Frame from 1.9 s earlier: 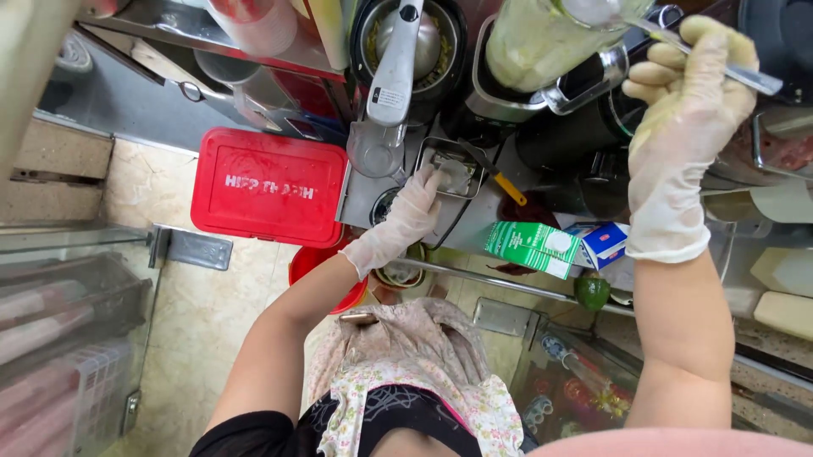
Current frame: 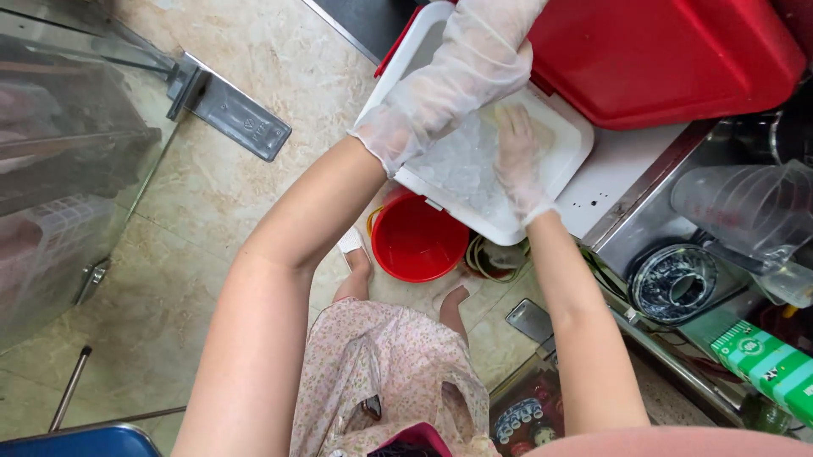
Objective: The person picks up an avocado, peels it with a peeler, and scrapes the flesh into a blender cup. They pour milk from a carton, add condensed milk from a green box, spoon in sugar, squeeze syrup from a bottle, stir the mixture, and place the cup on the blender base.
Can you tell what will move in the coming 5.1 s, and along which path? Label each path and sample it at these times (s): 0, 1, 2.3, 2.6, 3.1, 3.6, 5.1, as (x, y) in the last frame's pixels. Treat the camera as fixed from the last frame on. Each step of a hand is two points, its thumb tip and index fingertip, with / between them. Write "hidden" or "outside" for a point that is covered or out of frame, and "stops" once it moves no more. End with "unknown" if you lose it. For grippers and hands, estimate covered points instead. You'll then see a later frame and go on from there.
red cooler lid: (661, 53) outside stops
white plastic ice scoop: hidden (531, 154) (505, 117) (504, 109) (518, 114) (735, 250) (602, 121)
left hand: (520, 37)/(547, 1) (457, 226)/(451, 153) (455, 208)/(448, 137) (455, 200)/(451, 123) (459, 182)/(447, 102) (573, 234)/(567, 171) (458, 138)/(426, 77)
right hand: (504, 138)/(501, 107) (524, 155)/(544, 150) (526, 123)/(523, 120) (524, 100)/(517, 92) (559, 125)/(540, 118) (805, 245)/(761, 223) (657, 124)/(611, 119)

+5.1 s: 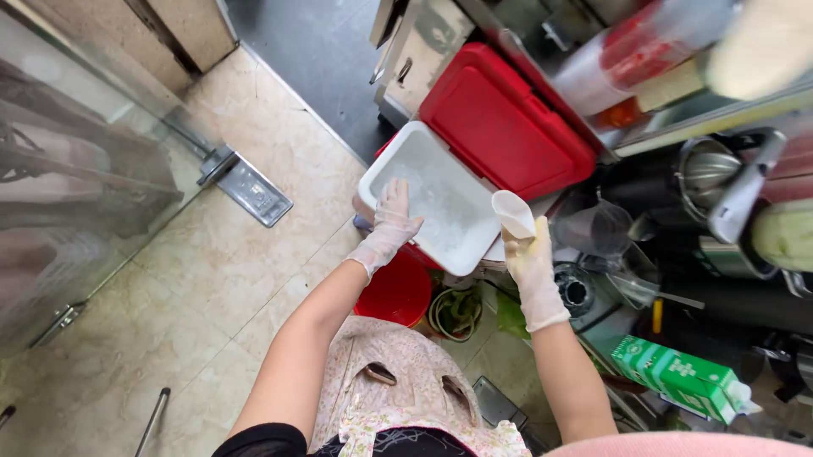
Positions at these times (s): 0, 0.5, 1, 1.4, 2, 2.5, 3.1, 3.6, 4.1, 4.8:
red cooler lid: (506, 123) (506, 123) (506, 123) (506, 123) (506, 123) (506, 123) (432, 136) (440, 143) (444, 166) (379, 183)
white plastic ice scoop: (513, 213) (496, 217) (482, 213) (479, 207) (489, 202) (700, 208) outside hidden hidden hidden
black round blender lid: (572, 292) (572, 292) (572, 292) (572, 292) (572, 292) (572, 292) (572, 292) (572, 292) (572, 292) (510, 286)
left hand: (422, 219)/(402, 178) (430, 239)/(412, 184) (431, 239)/(412, 184) (430, 244)/(413, 188) (430, 233)/(412, 188) (445, 215)/(438, 166) (456, 189)/(467, 144) (428, 169)/(456, 129) (438, 211)/(439, 187) (486, 261)/(467, 247)
right hand: (545, 216)/(519, 212) (501, 211)/(504, 218) (501, 218)/(500, 218) (496, 213)/(490, 209) (517, 211)/(502, 204) (778, 241)/(744, 215) outside (450, 239)/(445, 232) (715, 264)/(736, 261) (572, 327)/(574, 311)

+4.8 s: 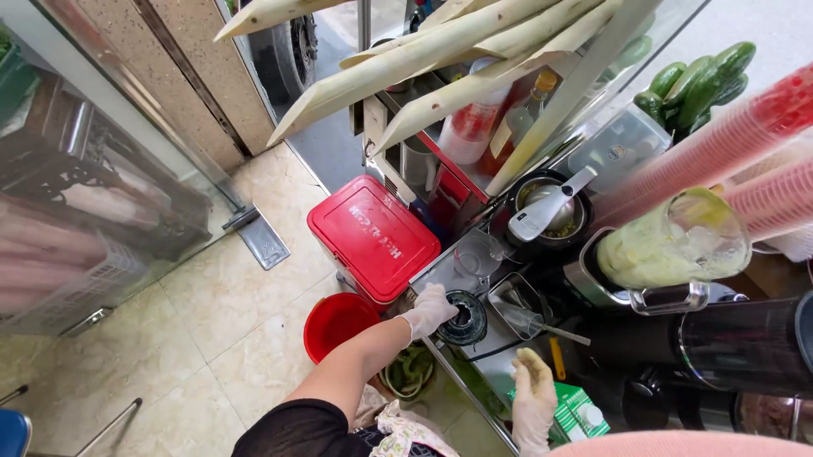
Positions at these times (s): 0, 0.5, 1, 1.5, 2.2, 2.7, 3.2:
black round blender lid: (461, 317) (468, 329) outside outside (812, 258) outside (811, 266)
left hand: (458, 310)/(443, 297) (454, 321)/(445, 310) (724, 258)/(744, 206) (756, 281)/(796, 244) (788, 306)/(801, 277) (781, 309)/(796, 281) (778, 298)/(793, 286)
right hand: (520, 367)/(526, 352) (528, 379)/(532, 366) (621, 374)/(621, 355) (577, 341)/(584, 342) (586, 355)/(576, 332) (577, 342)/(561, 337) (571, 343)/(558, 335)

